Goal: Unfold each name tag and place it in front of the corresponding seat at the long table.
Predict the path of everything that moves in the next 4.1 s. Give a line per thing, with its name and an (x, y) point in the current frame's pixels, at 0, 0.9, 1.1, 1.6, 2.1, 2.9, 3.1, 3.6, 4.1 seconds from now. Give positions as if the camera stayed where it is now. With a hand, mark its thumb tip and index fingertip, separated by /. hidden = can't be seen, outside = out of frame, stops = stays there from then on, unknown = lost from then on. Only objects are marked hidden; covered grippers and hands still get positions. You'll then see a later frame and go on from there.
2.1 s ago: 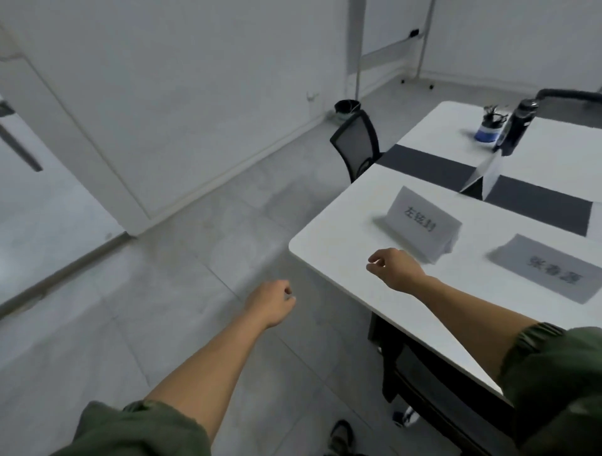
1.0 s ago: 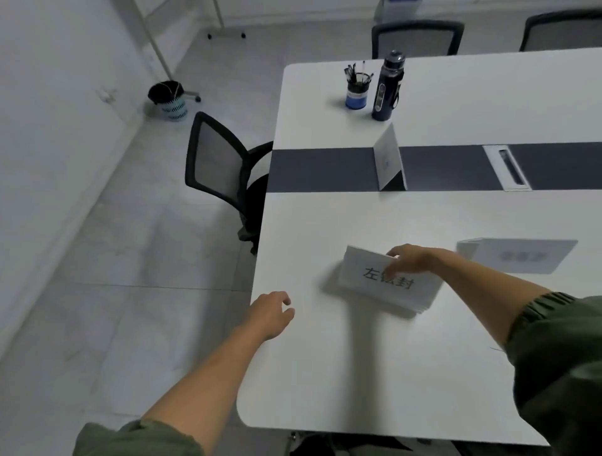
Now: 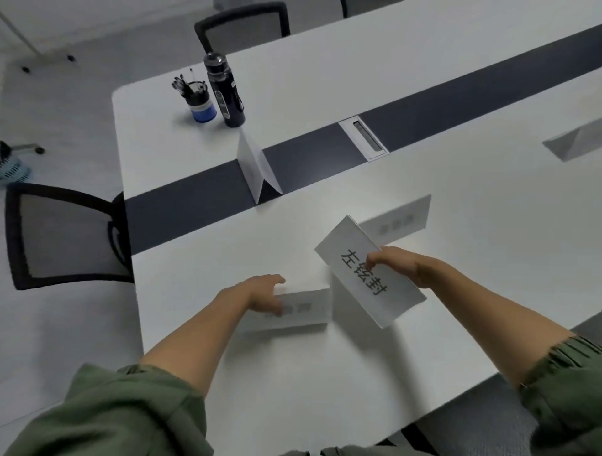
white name tag reading 左铉封: (368, 274) (459, 376) outside outside outside outside outside outside outside
white name tag reading 张春源: (287, 309) (309, 354) (407, 421) outside outside outside outside outside outside
left hand: (282, 312)/(284, 278) (307, 372)/(326, 325) (413, 446)/(426, 401) outside outside outside outside outside outside
right hand: (367, 267)/(360, 269) (464, 376)/(454, 363) outside/(585, 439) outside outside outside outside outside outside

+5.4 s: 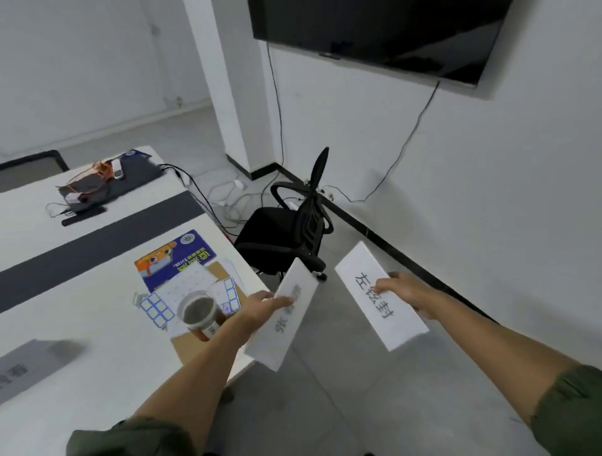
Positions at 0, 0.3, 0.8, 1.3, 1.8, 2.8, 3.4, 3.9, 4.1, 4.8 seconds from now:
white name tag reading 左铉封: (378, 296) (317, 239) (252, 196) (221, 191) (175, 195) (99, 219) (53, 228) (31, 231) stops
white name tag reading 张春源: (285, 312) (254, 278) (212, 241) (191, 241) (145, 245) (112, 253) (112, 251) (112, 251) (112, 251) (96, 237)
left hand: (292, 301)/(284, 307) (256, 259)/(252, 267) (211, 220)/(210, 229) (186, 219)/(185, 230) (138, 218)/(128, 243) (73, 246)/(79, 259) (95, 282)/(78, 293) (96, 284)/(81, 296) (93, 280)/(80, 292) (93, 237)/(79, 239)
right hand: (376, 290)/(376, 290) (311, 236)/(315, 235) (249, 196)/(251, 196) (214, 189)/(217, 192) (167, 193)/(173, 197) (90, 210)/(99, 209) (73, 223)/(81, 220) (91, 225)/(91, 220) (132, 220)/(129, 217) (136, 219)/(133, 217)

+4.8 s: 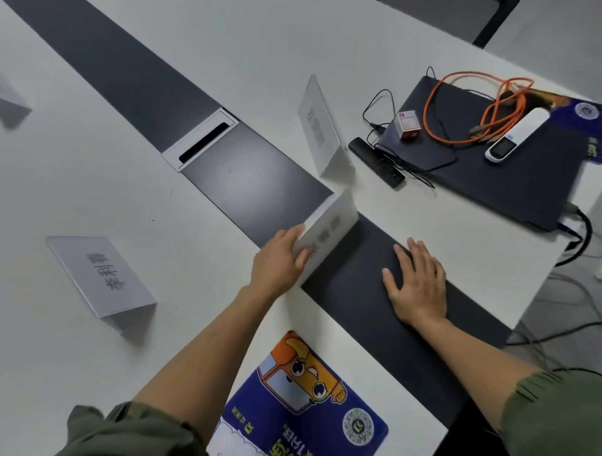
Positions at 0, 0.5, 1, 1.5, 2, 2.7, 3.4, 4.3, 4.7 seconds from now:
left hand: (312, 246)/(305, 221) (307, 235)/(301, 213) (264, 261)/(249, 244) (242, 425)/(229, 394) outside unknown
right hand: (389, 270)/(400, 248) (389, 269)/(401, 249) (387, 271)/(401, 244) (380, 391)/(386, 362) outside unknown

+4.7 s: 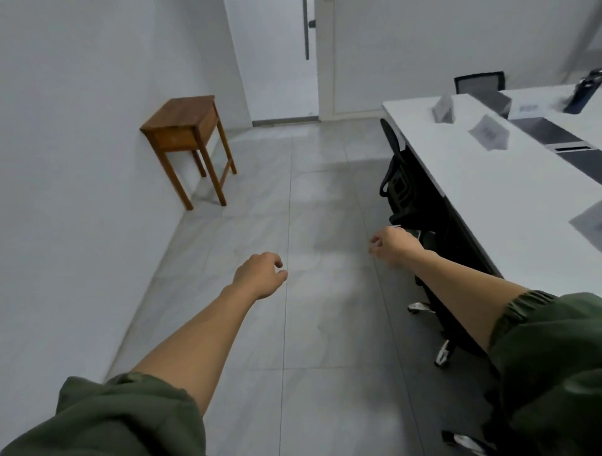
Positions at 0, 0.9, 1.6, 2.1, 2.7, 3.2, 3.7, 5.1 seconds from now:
white name tag reading 左亮平: hidden hidden hidden hidden hidden hidden (435, 94) (421, 89)
left hand: (285, 269)/(278, 264) (306, 127)/(304, 130) (330, 89)/(329, 92) (364, 77)/(364, 80) (405, 82)/(406, 85) (421, 90)/(422, 94) (440, 87)/(447, 90) (420, 88)/(430, 96)
right hand: (369, 248)/(370, 245) (349, 126)/(353, 128) (362, 94)/(366, 96) (393, 85)/(397, 88) (440, 84)/(451, 85) (439, 96)/(449, 111) (445, 90)/(449, 95) (448, 88)/(445, 100)

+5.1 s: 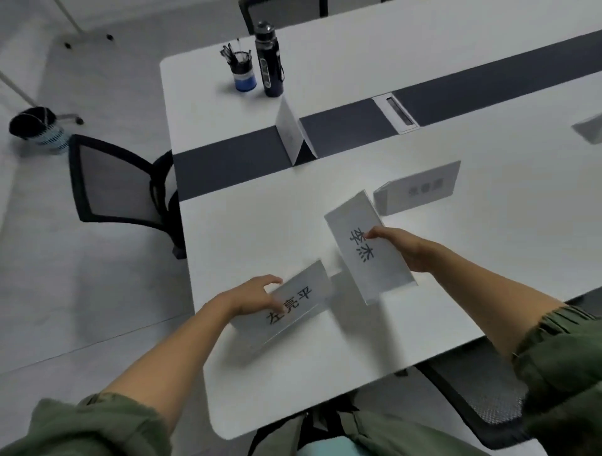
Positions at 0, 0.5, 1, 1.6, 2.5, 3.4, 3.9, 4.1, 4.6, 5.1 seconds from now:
white name tag reading 李杰: (367, 246) (231, 257) (20, 342) outside outside outside outside outside outside outside
white name tag reading 左亮平: (285, 307) (107, 365) outside outside outside outside outside outside outside outside
left hand: (286, 311)/(283, 282) (107, 377)/(119, 345) outside outside outside outside outside outside outside outside
right hand: (366, 237)/(360, 245) (215, 256)/(228, 254) outside/(22, 339) outside outside outside outside outside outside outside

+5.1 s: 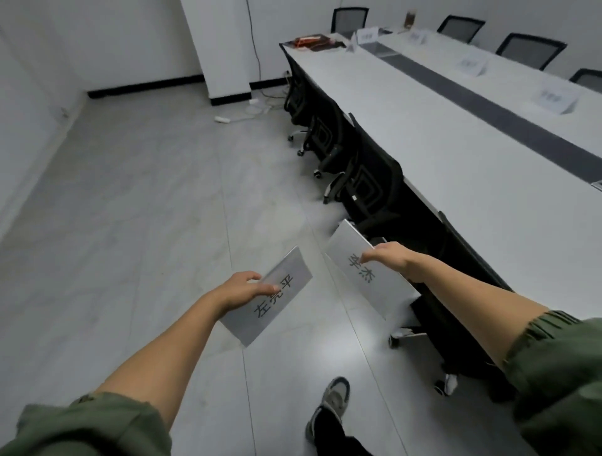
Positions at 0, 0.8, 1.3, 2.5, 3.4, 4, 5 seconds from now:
white name tag reading 李杰: (369, 270) (425, 143) (479, 142) (534, 177) (534, 159) (549, 174) (600, 207)
white name tag reading 左亮平: (269, 296) (361, 135) (423, 122) (475, 154) stops
left hand: (281, 288)/(268, 284) (368, 132)/(365, 136) (432, 116)/(428, 127) (474, 153)/(477, 153) (489, 151)/(492, 152) (534, 176)/(543, 172) outside
right hand: (357, 260)/(361, 262) (426, 140)/(429, 150) (483, 148)/(484, 158) (527, 182)/(545, 191) (552, 200)/(571, 212) outside outside

